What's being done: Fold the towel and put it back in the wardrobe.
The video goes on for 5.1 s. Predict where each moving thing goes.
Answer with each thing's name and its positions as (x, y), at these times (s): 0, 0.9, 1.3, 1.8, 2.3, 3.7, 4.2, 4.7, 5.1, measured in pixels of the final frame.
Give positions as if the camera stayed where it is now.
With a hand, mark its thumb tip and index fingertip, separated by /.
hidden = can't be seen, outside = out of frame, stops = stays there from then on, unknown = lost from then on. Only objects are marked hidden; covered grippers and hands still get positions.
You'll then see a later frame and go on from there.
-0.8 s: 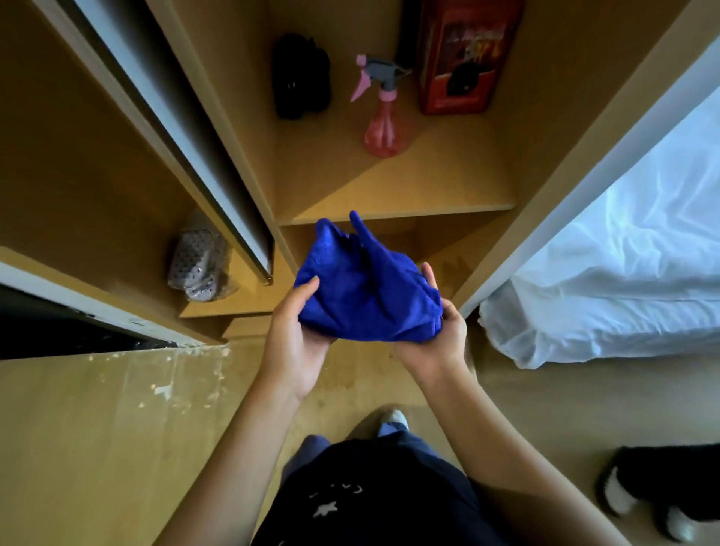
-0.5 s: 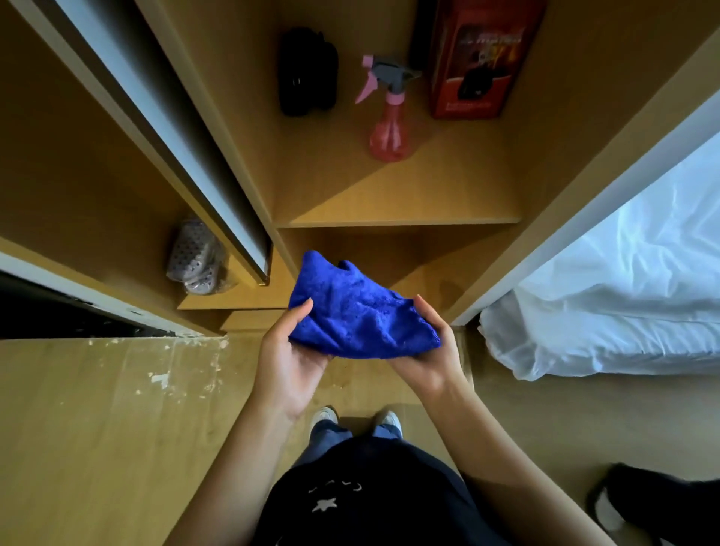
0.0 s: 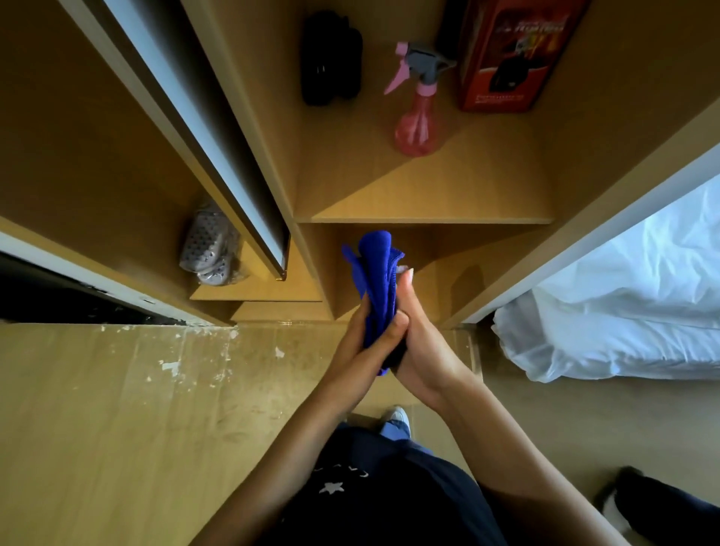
blue towel: (378, 290) (333, 327) (358, 336) (368, 361) (358, 339) (358, 306) (416, 247) (524, 97) (494, 161)
left hand: (405, 308)/(395, 272) (258, 324)/(290, 310) (264, 351)/(276, 326) (282, 355)/(289, 319) (344, 299)/(352, 304) (316, 271)/(320, 265) (378, 217)/(378, 214) (470, 127)/(470, 118) (482, 157)/(484, 143)
right hand: (400, 277)/(358, 279) (433, 295)/(407, 304) (437, 319)/(424, 313) (417, 335)/(421, 309) (340, 369)/(343, 355) (413, 311)/(409, 293) (479, 245)/(476, 236) (592, 131)/(583, 101) (502, 166)/(506, 145)

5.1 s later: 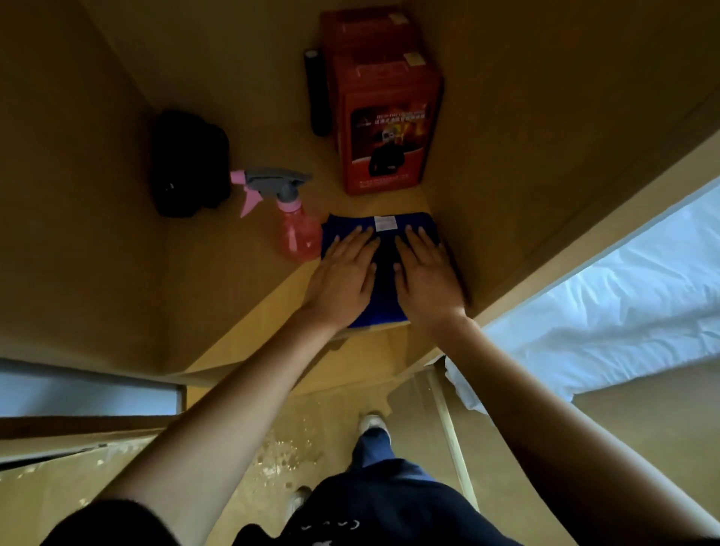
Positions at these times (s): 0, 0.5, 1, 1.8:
blue towel: (385, 268) (387, 248) (378, 236) (390, 231)
pink spray bottle: (292, 217) (292, 217) (292, 217) (295, 201)
left hand: (372, 263)/(374, 241) (382, 255)/(378, 226) (371, 253)/(366, 232) (285, 227)/(297, 223)
right hand: (398, 265)/(399, 237) (391, 243)/(390, 217) (386, 232)/(386, 206) (295, 226)/(291, 206)

